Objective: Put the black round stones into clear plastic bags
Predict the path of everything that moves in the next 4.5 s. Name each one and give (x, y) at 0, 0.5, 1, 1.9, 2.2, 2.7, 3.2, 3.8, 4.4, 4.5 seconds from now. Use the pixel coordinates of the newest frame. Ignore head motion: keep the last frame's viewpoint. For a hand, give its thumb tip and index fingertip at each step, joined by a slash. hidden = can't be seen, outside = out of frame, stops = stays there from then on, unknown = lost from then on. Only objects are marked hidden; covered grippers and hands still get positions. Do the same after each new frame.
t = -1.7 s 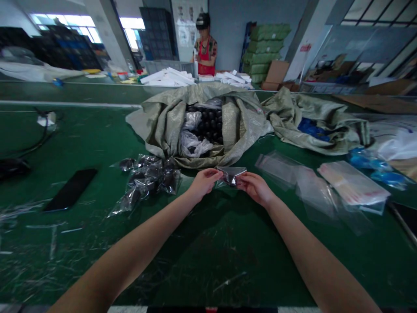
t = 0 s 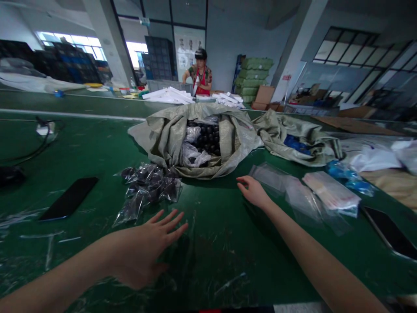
clear plastic bag: hidden hidden hidden (264, 175) (264, 174) (248, 173) (217, 186) (210, 151) stops
left hand: (162, 263)/(191, 226) (181, 210)/(186, 217) (171, 211)/(178, 215) (207, 232)/(215, 194) (204, 201)/(215, 185) (213, 194)/(211, 201) (220, 180)/(221, 182) (216, 162)/(219, 164) (213, 157)/(210, 165) (213, 158)/(211, 165)
right hand: (238, 184)/(236, 181) (218, 156)/(214, 151) (209, 146)/(206, 146) (256, 180)/(260, 174) (263, 181)/(263, 183) (252, 181)/(247, 176) (222, 190)/(224, 180) (216, 159)/(215, 154) (223, 155)/(220, 157) (224, 156)/(223, 159)

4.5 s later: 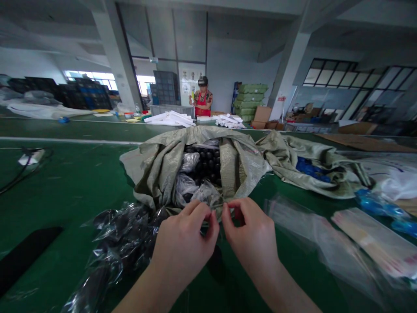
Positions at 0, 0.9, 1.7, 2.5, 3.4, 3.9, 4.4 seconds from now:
black round stone: (216, 257) (216, 257) (216, 257) (216, 257) (216, 257) (213, 257) (218, 225)
clear plastic bag: (210, 199) (206, 202) (207, 204) (207, 220) (206, 210) stops
left hand: (212, 214)/(208, 226) (200, 208)/(194, 218) (199, 212)/(192, 218) (196, 230)/(190, 245) (200, 218)/(192, 220) (202, 220)/(195, 221) (204, 222)/(198, 221)
right hand: (227, 207)/(226, 213) (224, 209)/(226, 215) (219, 212)/(223, 218) (227, 220)/(231, 233) (213, 218)/(218, 224) (215, 273)/(212, 253) (224, 239)/(227, 221)

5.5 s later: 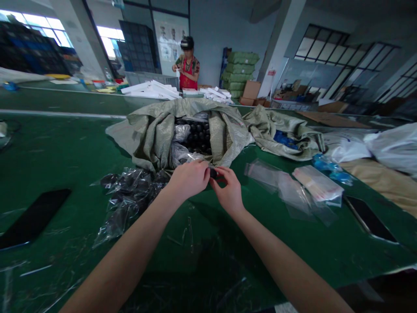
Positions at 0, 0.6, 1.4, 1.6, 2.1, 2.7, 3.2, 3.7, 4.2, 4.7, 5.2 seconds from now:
black round stone: (212, 173) (212, 173) (212, 175) (209, 174) (206, 176) (205, 178) (215, 170) (220, 168) hidden hidden hidden
clear plastic bag: (203, 163) (204, 162) (206, 163) (204, 164) (204, 164) (205, 165) (211, 164) (217, 164) (221, 171) (222, 174) (210, 169)
left hand: (208, 170)/(205, 171) (209, 169)/(205, 172) (203, 167)/(202, 162) (201, 166)/(203, 159) (204, 164)/(204, 167) (207, 167)/(207, 171) (213, 170)/(207, 165) (213, 171)/(211, 174) (220, 176)/(218, 176) (222, 175)/(221, 176) (211, 165)/(212, 168)
right hand: (212, 179)/(213, 170) (209, 181)/(221, 169) (213, 182)/(215, 170) (213, 184)/(208, 172) (211, 184)/(204, 172) (209, 185)/(207, 173) (214, 178)/(223, 168) (219, 174)/(229, 169) (225, 170)/(231, 179) (221, 172)/(224, 183) (214, 172)/(218, 177)

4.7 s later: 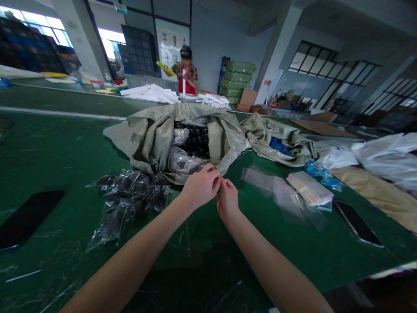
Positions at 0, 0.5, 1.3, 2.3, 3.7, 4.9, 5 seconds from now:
black round stone: hidden hidden (216, 181) (208, 186) (209, 193) stops
clear plastic bag: (220, 177) (209, 172) (215, 178) (209, 186) (209, 191) (210, 187) (210, 188)
left hand: (220, 179)/(219, 180) (210, 169)/(211, 172) (205, 172)/(203, 175) (204, 175)/(201, 181) (206, 179)/(206, 181) stops
right hand: (219, 175)/(222, 186) (212, 175)/(216, 181) (224, 171)/(224, 174) (218, 181)/(221, 187) (216, 178)/(220, 185) (227, 191)/(223, 185) (223, 198)/(221, 186)

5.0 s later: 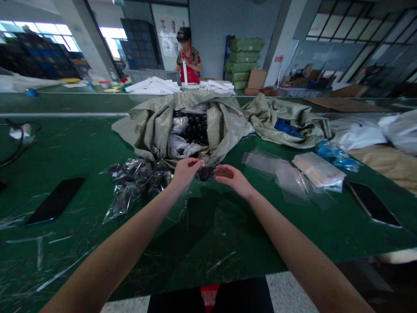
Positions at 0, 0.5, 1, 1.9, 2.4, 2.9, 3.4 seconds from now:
black round stone: (205, 173) (211, 171) (213, 175) (211, 181) (211, 182) (214, 182) (217, 182)
clear plastic bag: (206, 170) (209, 169) (212, 174) (210, 179) (210, 178) (215, 180) (218, 182)
left hand: (203, 162)/(203, 163) (199, 163)/(199, 163) (202, 168)/(201, 169) (201, 169)/(199, 171) (199, 167)/(199, 168) (222, 165)/(220, 164) (223, 165)/(221, 165)
right hand: (216, 179)/(217, 168) (215, 168)/(216, 170) (223, 169)/(225, 171) (218, 167)/(220, 168) (220, 165)/(219, 166) (222, 166)/(219, 165) (224, 167)/(220, 166)

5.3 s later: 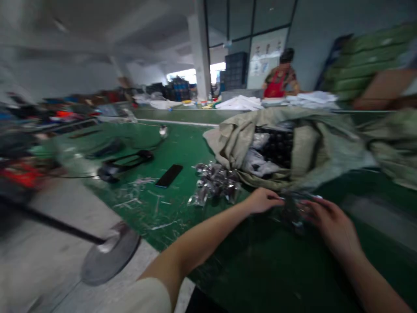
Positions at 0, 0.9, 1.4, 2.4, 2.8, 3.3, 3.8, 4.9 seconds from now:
left hand: (288, 205)/(285, 206) (277, 202)/(277, 199) (274, 188)/(269, 199) (282, 207)/(278, 209) (282, 210)/(276, 215) (282, 211)/(276, 215) (281, 212)/(275, 216) (281, 208)/(277, 207)
right hand: (311, 202)/(311, 199) (305, 210)/(304, 206) (308, 211)/(304, 210) (304, 213)/(311, 208) (305, 219)/(309, 210) (304, 222)/(307, 212) (301, 223)/(305, 212) (294, 222)/(296, 207)

